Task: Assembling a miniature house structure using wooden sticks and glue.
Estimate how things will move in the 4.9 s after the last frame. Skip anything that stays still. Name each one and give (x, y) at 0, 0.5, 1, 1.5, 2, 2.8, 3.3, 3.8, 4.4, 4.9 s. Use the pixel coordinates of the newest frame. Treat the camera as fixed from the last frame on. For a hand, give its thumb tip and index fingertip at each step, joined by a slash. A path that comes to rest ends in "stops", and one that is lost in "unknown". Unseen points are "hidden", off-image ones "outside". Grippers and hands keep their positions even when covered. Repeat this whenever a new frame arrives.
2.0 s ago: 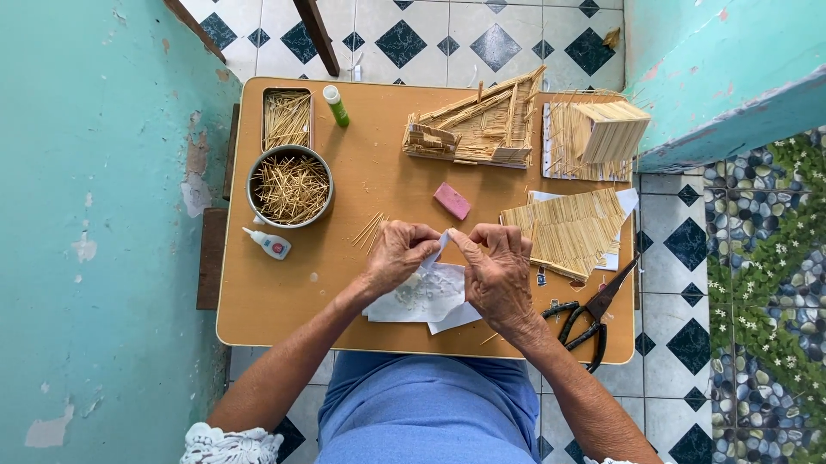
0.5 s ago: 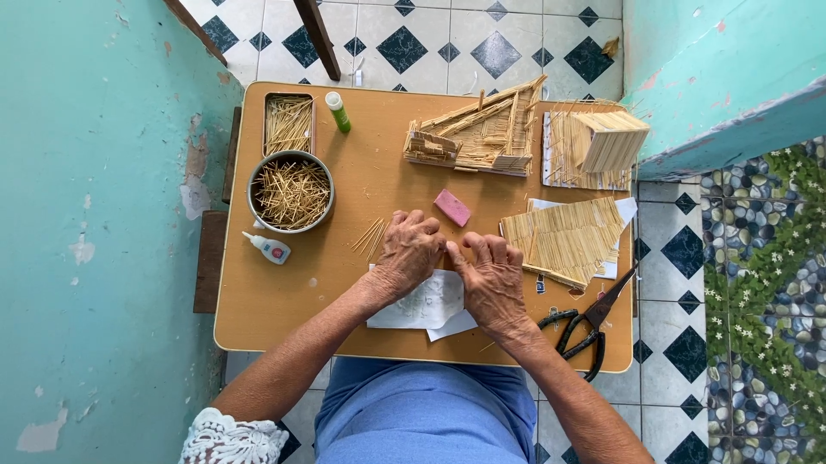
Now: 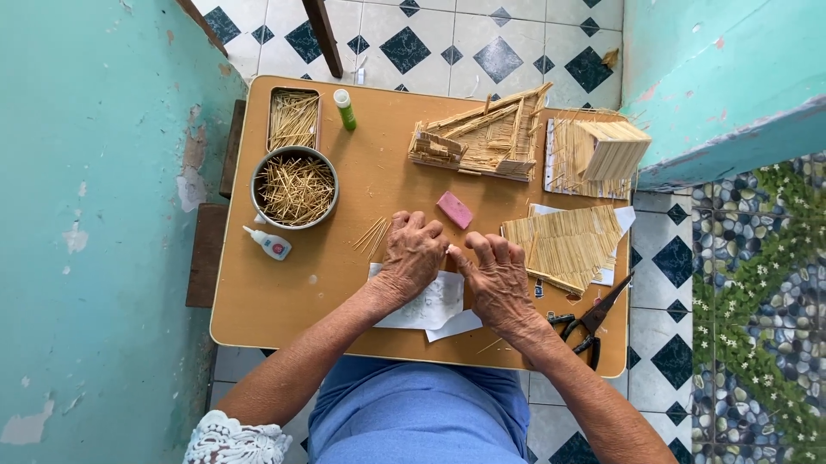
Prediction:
right hand: (480, 277)/(453, 247) (484, 263)/(459, 254) (475, 265)/(451, 252) (471, 256)/(458, 255) (479, 262)/(463, 258) (467, 256)/(461, 259) (459, 266)/(453, 261) (482, 263)/(459, 243) (469, 271)/(453, 260) (479, 260)/(459, 249)

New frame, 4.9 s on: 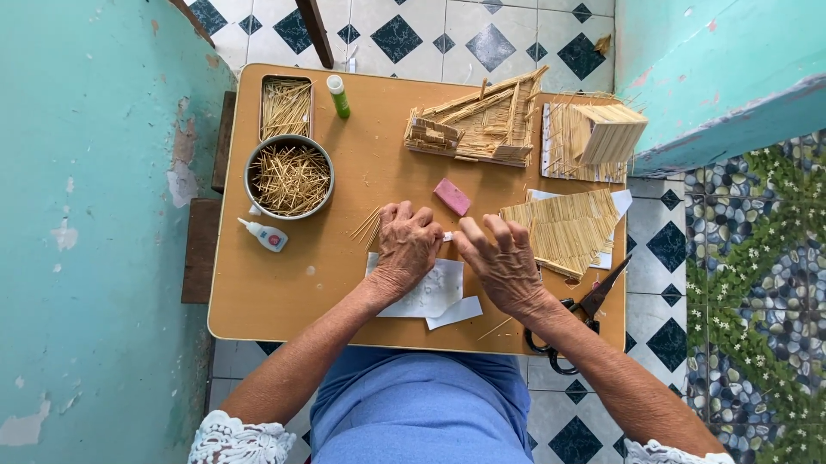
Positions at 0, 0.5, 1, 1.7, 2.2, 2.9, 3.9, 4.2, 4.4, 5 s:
right hand: (479, 247)/(459, 236) (472, 254)/(449, 237) (467, 248)/(452, 238) (466, 250)/(444, 235) (478, 246)/(456, 233) (469, 232)/(453, 234) (467, 263)/(453, 236) (470, 260)/(458, 237) (472, 255)/(461, 235) (464, 265)/(448, 231)

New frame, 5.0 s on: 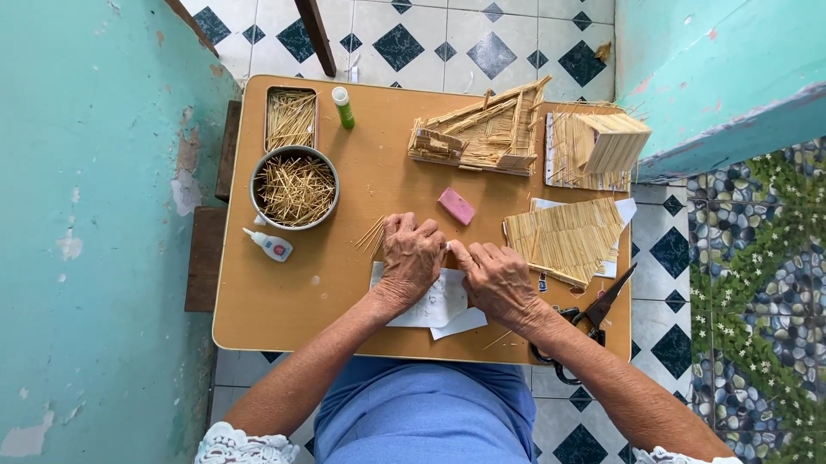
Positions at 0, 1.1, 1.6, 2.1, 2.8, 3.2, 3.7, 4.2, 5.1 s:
right hand: (470, 273)/(453, 240) (479, 257)/(467, 247) (479, 246)/(470, 241) (480, 262)/(460, 254) (481, 257)/(457, 247) (476, 257)/(462, 250) (488, 252)/(471, 240) (492, 256)/(478, 235) (480, 248)/(470, 225)

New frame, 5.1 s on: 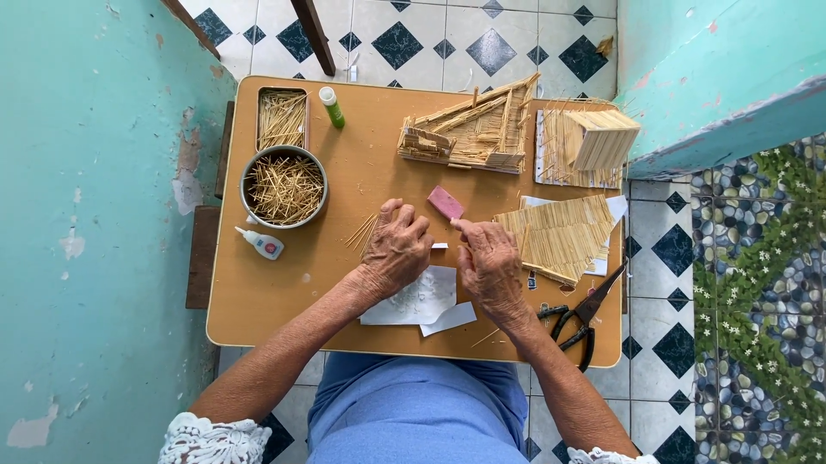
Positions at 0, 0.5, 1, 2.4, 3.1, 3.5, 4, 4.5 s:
small white paper-backed stick strip: (438, 246) hidden hidden (468, 145) stops
left hand: (420, 244)/(420, 246) (426, 220)/(420, 228) (452, 196)/(445, 202) (452, 134)/(455, 136) (448, 146)/(455, 142) (448, 151)/(455, 143) (451, 148)/(456, 140) (454, 138)/(455, 135)
right hand: (466, 247)/(455, 225) (440, 232)/(437, 193) (462, 208)/(463, 168) (485, 147)/(486, 109) (483, 141)/(481, 116) stops

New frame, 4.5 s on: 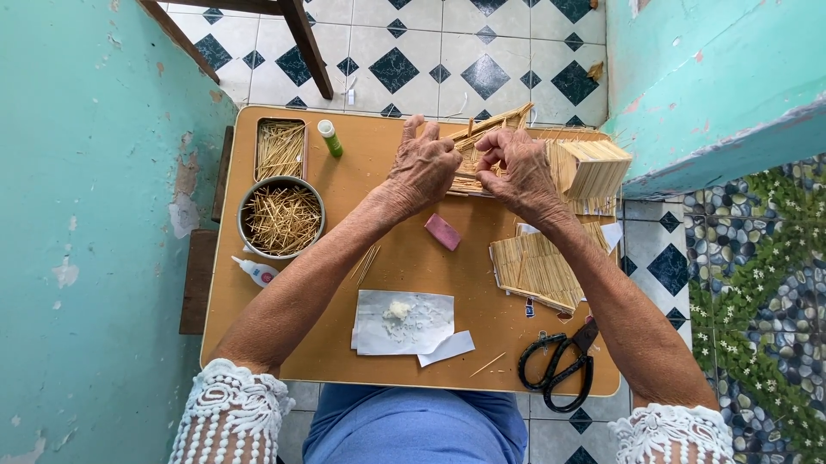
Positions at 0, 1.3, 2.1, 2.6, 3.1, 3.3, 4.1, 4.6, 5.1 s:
right hand: (479, 173)/(478, 150) (495, 177)/(488, 152) (495, 180)/(487, 157) (495, 179)/(492, 164) stops

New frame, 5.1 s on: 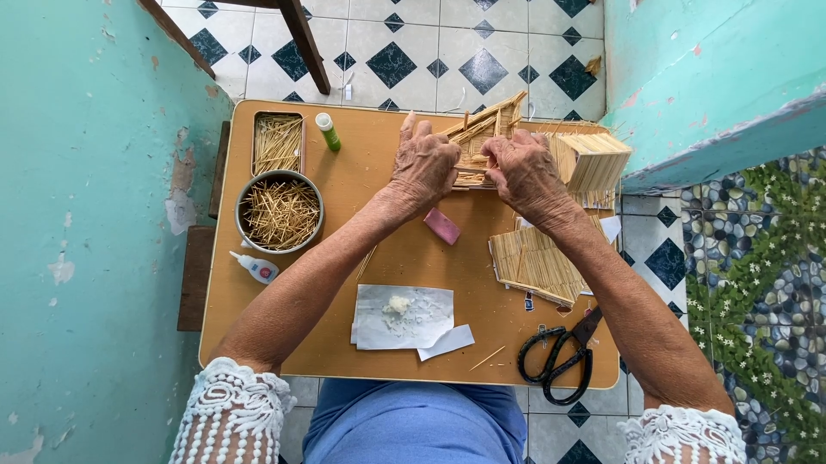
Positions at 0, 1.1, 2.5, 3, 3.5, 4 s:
left hand: (453, 172)/(452, 162) (457, 171)/(457, 160) (458, 181)/(455, 173) (457, 187)/(459, 187) (498, 236)/(482, 182) (497, 224)/(479, 178)
right hand: (487, 174)/(489, 157) (512, 173)/(508, 147) (503, 165)/(499, 141) (519, 158)/(512, 140) (525, 173)/(516, 145) (524, 173)/(516, 149)

